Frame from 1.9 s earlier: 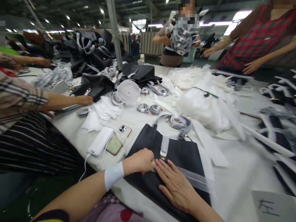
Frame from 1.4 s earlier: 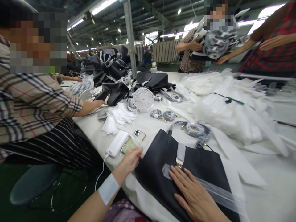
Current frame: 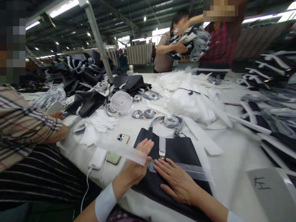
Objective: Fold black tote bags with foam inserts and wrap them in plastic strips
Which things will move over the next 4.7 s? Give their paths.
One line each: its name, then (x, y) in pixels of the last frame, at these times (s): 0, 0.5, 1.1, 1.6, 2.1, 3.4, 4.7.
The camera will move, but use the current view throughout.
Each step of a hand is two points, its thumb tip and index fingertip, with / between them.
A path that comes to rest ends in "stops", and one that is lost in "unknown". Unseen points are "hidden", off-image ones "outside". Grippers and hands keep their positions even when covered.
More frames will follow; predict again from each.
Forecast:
translucent plastic strip: (155, 165) (164, 165) (165, 166) (160, 166) (160, 166) (164, 170) (159, 170)
left hand: (148, 156)/(152, 143) (166, 165)/(169, 150) (176, 168)/(175, 152) (176, 171)/(179, 156) (181, 180)/(179, 157) (191, 192)/(196, 176) (188, 191)/(198, 178)
right hand: (162, 186)/(153, 167) (164, 185)/(155, 172) (195, 168)/(193, 154) (188, 168)/(185, 154) (196, 172)/(192, 167) (220, 187)/(213, 176) (257, 194)/(248, 181)

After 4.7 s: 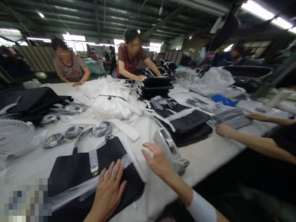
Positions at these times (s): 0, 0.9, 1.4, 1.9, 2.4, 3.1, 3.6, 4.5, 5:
translucent plastic strip: (92, 184) (95, 183) (93, 183) (93, 180) (92, 179) (89, 180) (90, 180) (94, 179) (88, 180)
small piece of clear tape: hidden (194, 169) (191, 177) (161, 172) (122, 157) (116, 158) (117, 160) (112, 159) (114, 159)
right hand: (148, 148)/(145, 143) (196, 168)/(196, 176) (192, 175)/(193, 185) (153, 172)/(157, 178) (123, 157)/(128, 161) (115, 159)/(115, 157) (118, 159)/(119, 161) (117, 149)/(115, 152) (114, 160)/(116, 155)

